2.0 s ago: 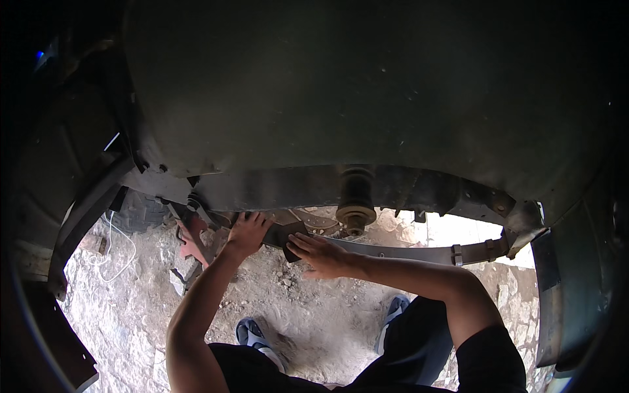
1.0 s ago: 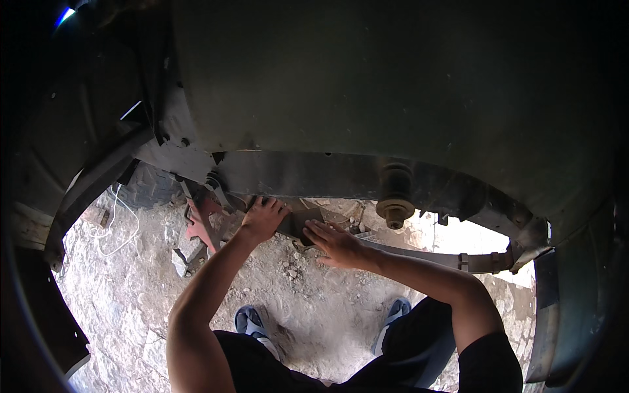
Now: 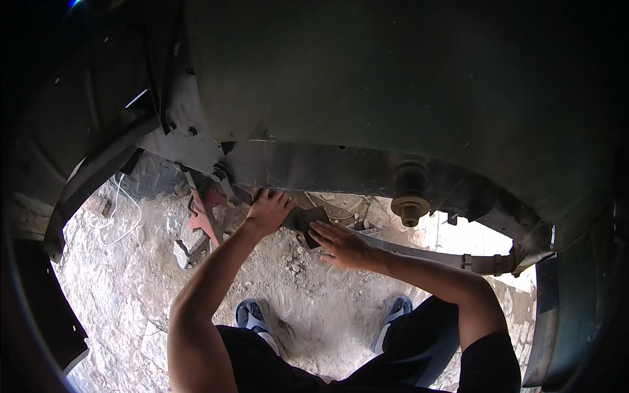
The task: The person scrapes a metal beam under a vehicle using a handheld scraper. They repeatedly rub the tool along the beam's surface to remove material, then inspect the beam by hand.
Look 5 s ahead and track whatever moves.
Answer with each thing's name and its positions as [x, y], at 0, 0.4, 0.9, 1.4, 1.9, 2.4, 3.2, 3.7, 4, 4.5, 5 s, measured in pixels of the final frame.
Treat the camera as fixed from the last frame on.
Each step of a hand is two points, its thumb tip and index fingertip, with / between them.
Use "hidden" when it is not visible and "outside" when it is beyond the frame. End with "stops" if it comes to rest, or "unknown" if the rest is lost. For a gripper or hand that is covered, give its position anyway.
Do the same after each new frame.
left hand: [279, 216]/[292, 199] [279, 218]/[293, 200] [280, 218]/[293, 199] [281, 214]/[292, 197] [274, 217]/[293, 193] [281, 212]/[293, 193] [279, 217]/[297, 194] [285, 208]/[293, 193] [284, 207]/[292, 193] [285, 206]/[292, 192] [241, 302]/[241, 294]
right hand: [323, 259]/[312, 232] [324, 257]/[310, 232] [326, 253]/[315, 220] [329, 255]/[320, 220] [318, 261]/[308, 225] [325, 252]/[317, 215] [323, 261]/[315, 221] stops

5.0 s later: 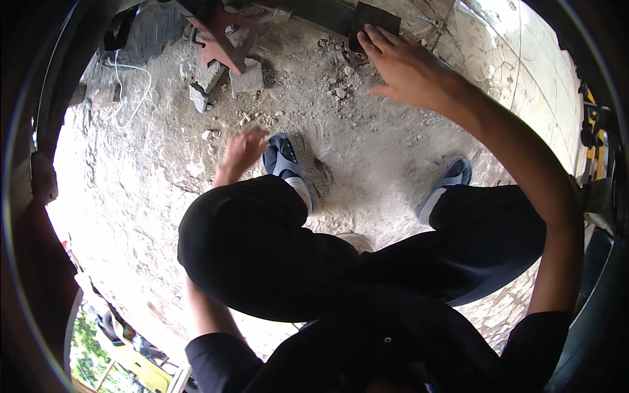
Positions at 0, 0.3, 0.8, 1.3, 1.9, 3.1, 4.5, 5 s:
dark flat scraper (abrasive sheet): [374, 28] [365, 34] [365, 35] [364, 35] [366, 30] stops
left hand: [267, 144]/[267, 134] [264, 152]/[262, 147] [260, 153]/[259, 148] [260, 153]/[259, 145] [263, 154]/[259, 150] [276, 144]/[275, 140] [348, 64]/[362, 8] [347, 65]/[362, 3]
right hand: [377, 84]/[363, 32] [371, 86]/[353, 34] [374, 69]/[352, 32] [368, 72]/[344, 37] [374, 84]/[355, 35] [373, 77]/[360, 40] [371, 79]/[366, 28] [369, 80]/[361, 32]

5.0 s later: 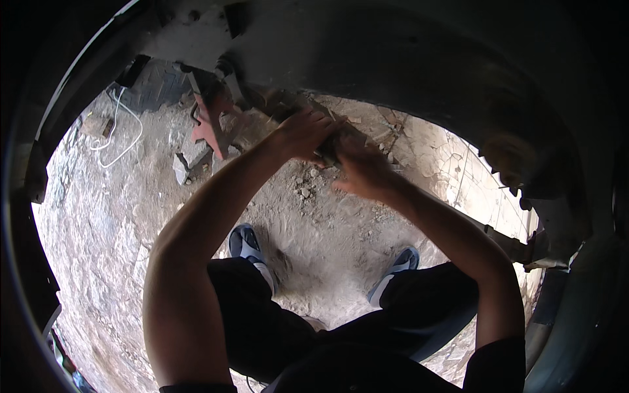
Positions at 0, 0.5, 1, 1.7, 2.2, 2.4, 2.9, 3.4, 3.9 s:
left hand: [320, 168]/[343, 115] [319, 165]/[343, 124] [319, 167]/[339, 128] [320, 165]/[340, 125] [321, 165]/[339, 125] [322, 166]/[342, 126] [312, 163]/[340, 124] [312, 162]/[346, 122] [315, 162]/[349, 122]

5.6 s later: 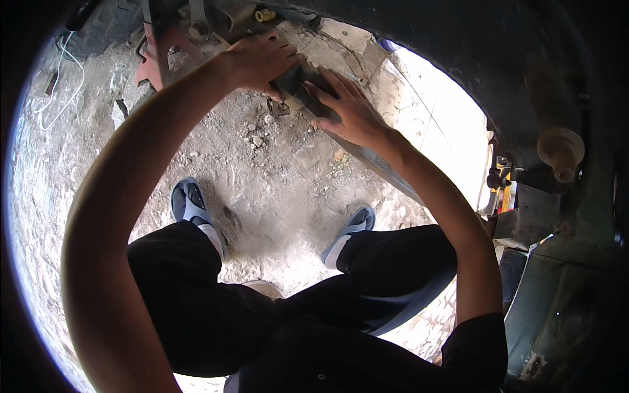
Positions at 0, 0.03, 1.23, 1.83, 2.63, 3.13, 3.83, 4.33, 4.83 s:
dark flat scraper (abrasive sheet): [318, 90] [321, 91] [324, 87] [318, 82] [324, 76] [323, 77] [320, 75] [330, 86] [322, 81]
left hand: [269, 103]/[304, 55] [270, 102]/[306, 54] [308, 87]/[325, 67] [277, 94]/[305, 59] [273, 90]/[305, 56] [278, 90]/[300, 56] [272, 89]/[305, 55] [279, 89]/[302, 56] [277, 93]/[301, 55]
right hand: [315, 124]/[307, 85] [316, 123]/[307, 84] [317, 96]/[325, 83] [312, 87]/[319, 76] [314, 84]/[320, 72] [313, 82]/[321, 73] [314, 78]/[321, 72] [317, 85]/[318, 75] [313, 85]/[316, 77]

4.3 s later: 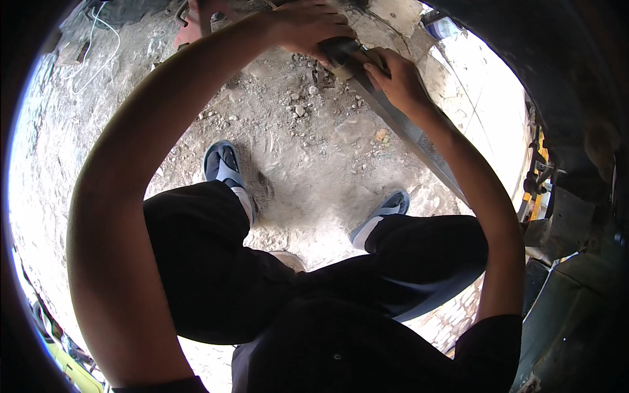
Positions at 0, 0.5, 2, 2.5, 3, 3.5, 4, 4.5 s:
dark flat scraper (abrasive sheet): [376, 63] [368, 56] [409, 109] [378, 97] [347, 92] [364, 89] [368, 81] [370, 92]
left hand: [323, 61]/[349, 30] [322, 65]/[347, 29] [323, 79]/[367, 43] [323, 80]/[369, 45] [309, 63]/[346, 30] stops
right hand: [364, 60]/[365, 51] [360, 60]/[363, 52] [411, 115]/[406, 103] [371, 115]/[380, 82] [342, 123]/[356, 74] [354, 120]/[358, 82] [358, 122]/[358, 77] [360, 115]/[361, 72]

